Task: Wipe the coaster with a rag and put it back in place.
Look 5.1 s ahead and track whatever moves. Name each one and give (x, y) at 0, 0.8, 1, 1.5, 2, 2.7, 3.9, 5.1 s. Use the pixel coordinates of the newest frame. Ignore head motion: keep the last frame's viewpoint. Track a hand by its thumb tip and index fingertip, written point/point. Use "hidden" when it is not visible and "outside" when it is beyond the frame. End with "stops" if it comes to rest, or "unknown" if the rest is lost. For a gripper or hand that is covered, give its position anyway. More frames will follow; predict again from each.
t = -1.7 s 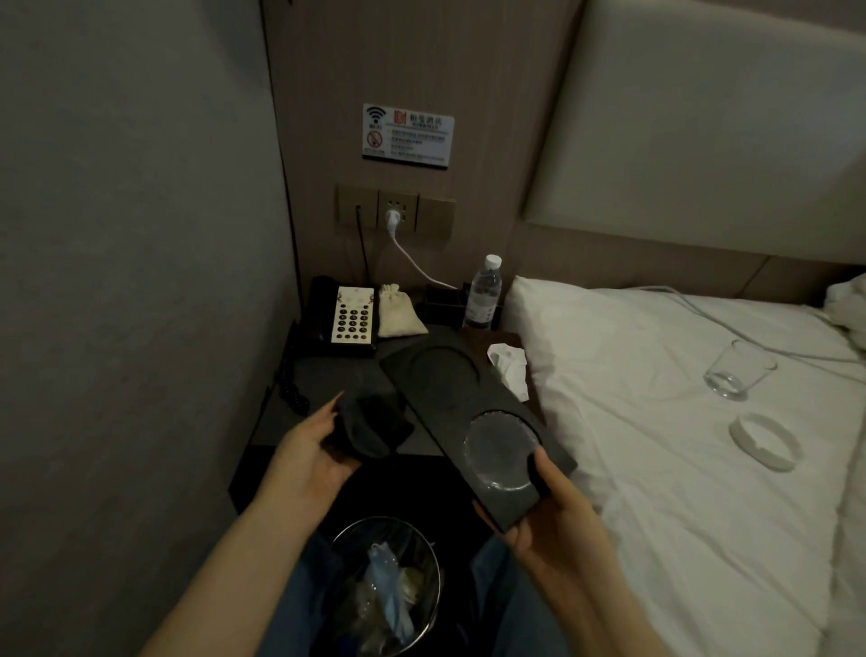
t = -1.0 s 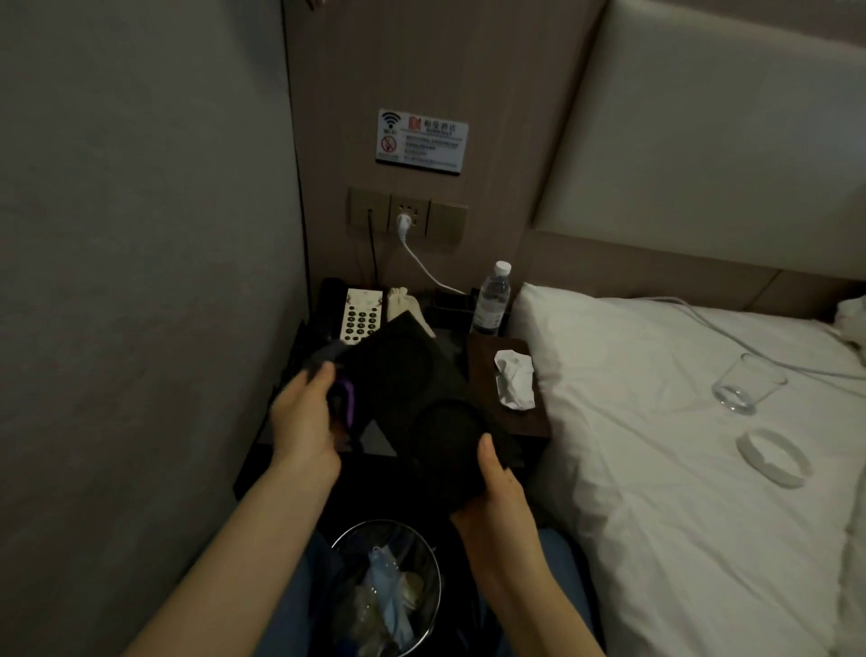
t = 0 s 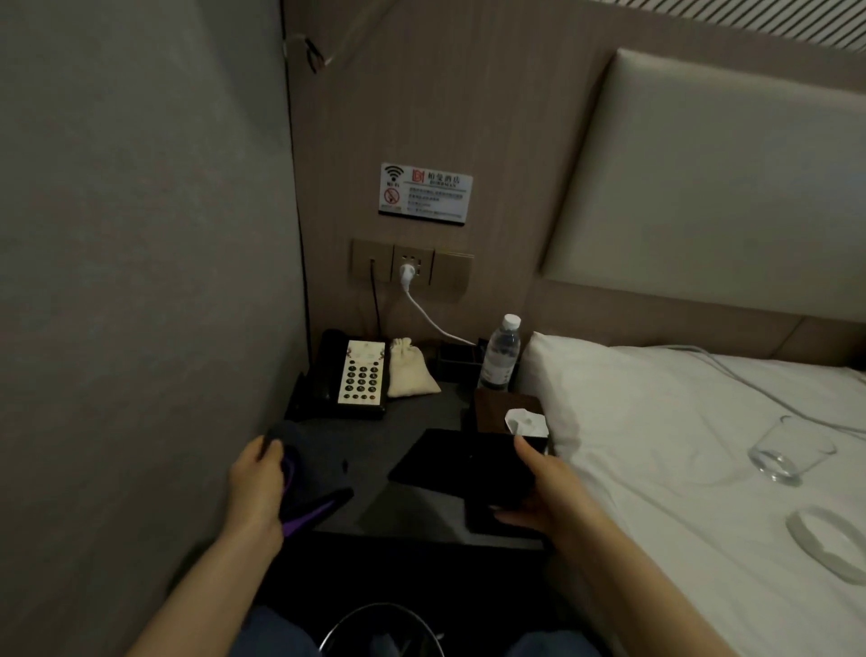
black two-well coaster tray: (467, 465) (435, 430) (425, 422) (428, 416) (428, 410) (430, 412) (432, 417) (429, 410)
grey and purple rag: (309, 477) (385, 477) (402, 469) (417, 455) (415, 454) (432, 455) (417, 462) (459, 439)
brown tissue box: (514, 423) (514, 423) (514, 423) (514, 423) (509, 434) (524, 434) stops
left hand: (280, 445)/(284, 432) (393, 437)/(402, 446) (404, 434)/(415, 441) (417, 424)/(427, 437) (416, 423)/(425, 433) (416, 424)/(430, 434) (413, 423)/(418, 435) (446, 419)/(460, 427)
right hand: (509, 441)/(497, 451) (464, 405)/(466, 415) (455, 404)/(457, 410) (466, 412)/(468, 410) (468, 445)/(498, 423) (482, 440)/(512, 428) (480, 445)/(508, 438) (479, 442)/(504, 438)

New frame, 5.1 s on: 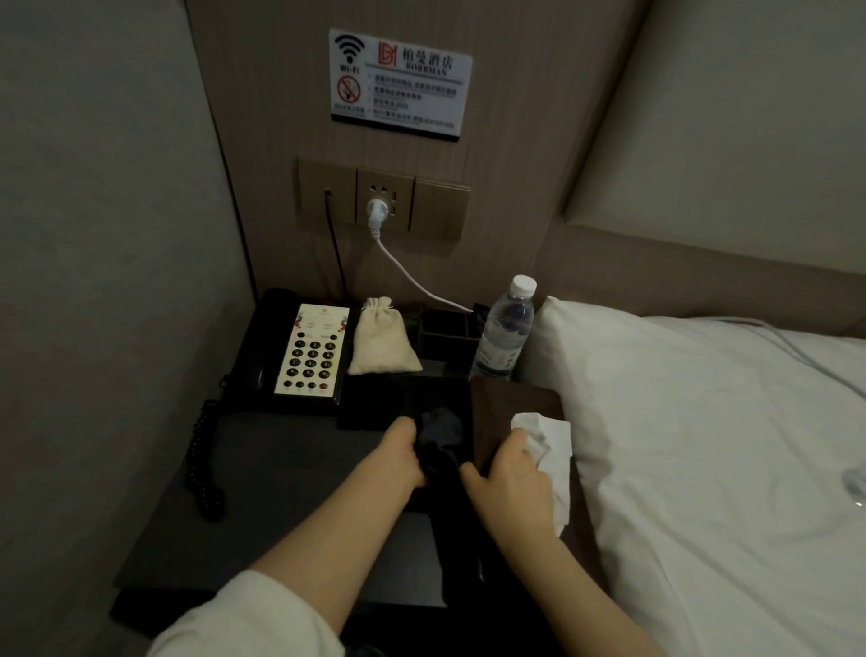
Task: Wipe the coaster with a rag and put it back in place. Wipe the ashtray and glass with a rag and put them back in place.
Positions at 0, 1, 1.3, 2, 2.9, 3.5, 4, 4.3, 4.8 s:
black two-well coaster tray: (403, 402) (382, 398) stops
grey and purple rag: (441, 447) (413, 512) (589, 466) (860, 636) outside outside outside outside outside
brown tissue box: (532, 471) (531, 473) (548, 485) stops
left hand: (423, 421)/(444, 429) (391, 456)/(416, 451) (561, 387)/(594, 397) (853, 567)/(860, 563) outside (427, 588)/(529, 545) (448, 645)/(473, 576) outside/(529, 645) outside/(521, 622)
right hand: (466, 459)/(503, 455) (494, 460)/(518, 455) (718, 483)/(718, 445) outside unknown

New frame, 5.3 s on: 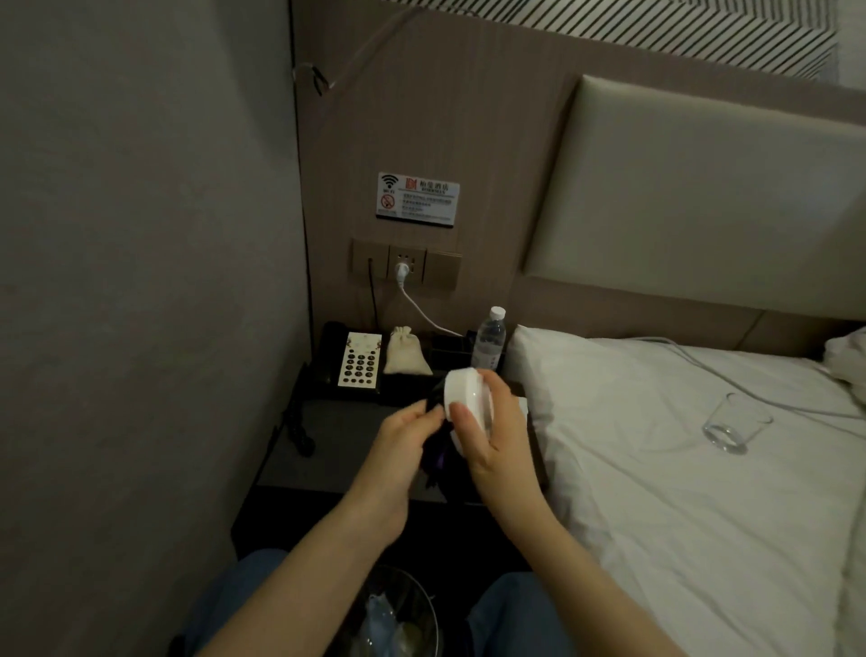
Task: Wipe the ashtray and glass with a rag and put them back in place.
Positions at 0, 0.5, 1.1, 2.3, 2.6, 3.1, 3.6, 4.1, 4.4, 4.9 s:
grey and purple rag: (438, 440) (475, 440) (416, 436) (384, 417) (395, 423) (353, 369) (350, 369) (375, 383) (474, 388) (609, 409)
white round ashtray: (467, 404) (467, 410) (468, 418) (435, 446) (420, 380) (419, 386) (400, 386) stops
left hand: (451, 406)/(476, 396) (465, 466)/(489, 415) (413, 397)/(436, 403) (380, 395)/(397, 393) (396, 365)/(407, 370) (337, 342)/(356, 350) (342, 350)/(357, 354) (366, 357)/(380, 363) (464, 361)/(488, 365) (596, 377)/(622, 386)
right hand: (451, 403)/(460, 373) (480, 390)/(439, 424) (437, 443)/(481, 369) (411, 479)/(439, 364) (391, 401)/(422, 329) (403, 387)/(420, 357) (385, 389)/(403, 368) (410, 385)/(414, 366) (507, 393)/(504, 380) (753, 413)/(791, 386)

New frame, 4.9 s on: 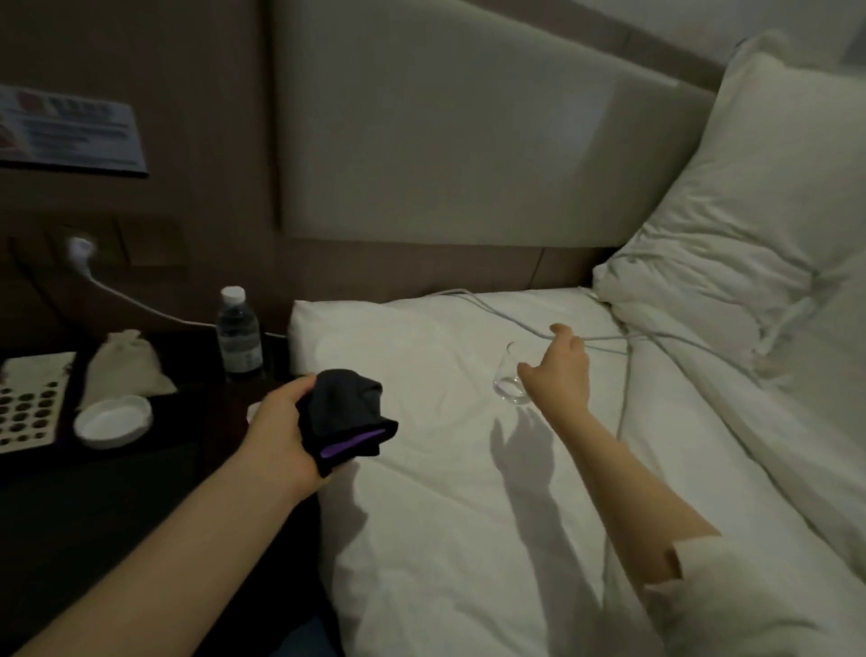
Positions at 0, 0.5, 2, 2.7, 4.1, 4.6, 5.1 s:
grey and purple rag: (346, 417) (316, 398) outside outside outside outside outside
clear drinking glass: (516, 374) (518, 375) hidden hidden outside outside outside
left hand: (327, 375)/(358, 382) (302, 355)/(328, 366) outside outside outside unknown
right hand: (524, 366)/(554, 329) (498, 370)/(536, 372) unknown

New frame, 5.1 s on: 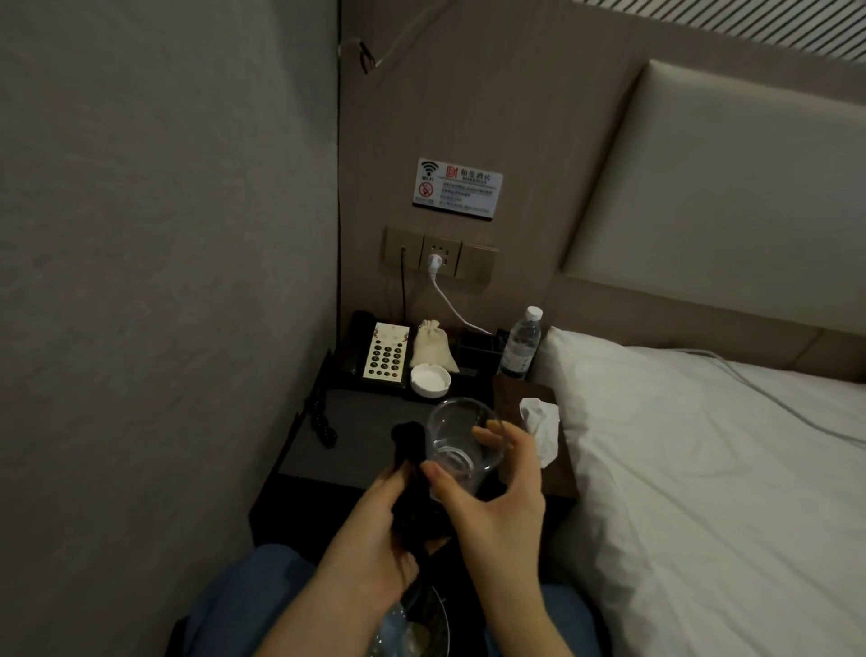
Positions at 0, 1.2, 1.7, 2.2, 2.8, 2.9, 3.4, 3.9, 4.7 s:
grey and purple rag: (415, 494) (384, 389) (383, 398) (411, 389) (472, 401) (480, 397) (512, 381) (472, 383) (459, 358)
clear drinking glass: (463, 444) (468, 373) (473, 375) (477, 365) stops
left hand: (411, 458)/(430, 466) (381, 379)/(384, 368) (377, 385)/(382, 373) (390, 361)/(423, 363) (429, 328)/(487, 362) (441, 342)/(488, 358) (502, 384)/(487, 346) (400, 327)/(407, 349) (358, 373)/(387, 311)
right hand: (420, 476)/(480, 420) (455, 372)/(489, 365) (460, 373)/(500, 367) (430, 377)/(418, 382) (485, 369)/(477, 356) (503, 348)/(497, 338) (504, 335)/(490, 331) (517, 339)/(511, 337) (558, 370)/(531, 315)

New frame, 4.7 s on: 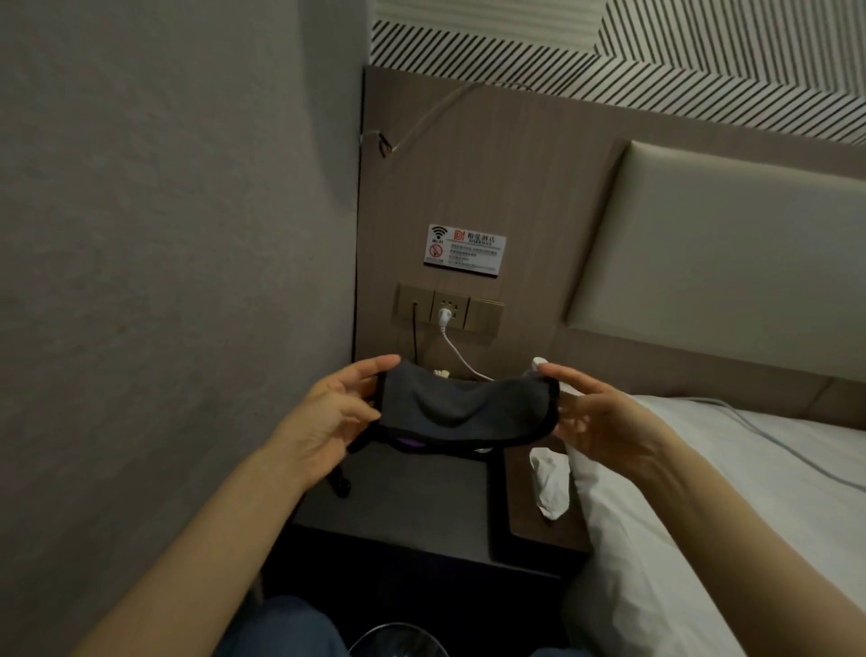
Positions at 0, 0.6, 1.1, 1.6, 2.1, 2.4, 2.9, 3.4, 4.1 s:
grey and purple rag: (467, 409) (477, 404) (486, 442) (482, 462) (477, 454) (471, 451) (486, 407) (475, 442) (411, 514)
left hand: (375, 423)/(402, 366) (387, 391)/(401, 372) (406, 380)/(418, 394) (408, 425)/(436, 405) (400, 413)/(408, 392) (393, 406)/(404, 394) (384, 352)/(401, 368) (470, 363)/(492, 355) (393, 515)/(406, 477)
right hand: (560, 420)/(533, 368) (570, 390)/(555, 374) (554, 395)/(544, 401) (569, 433)/(547, 434) (543, 467)/(524, 440) (556, 447)/(540, 438) (583, 378)/(553, 377) (494, 401)/(481, 398) (434, 530)/(411, 510)

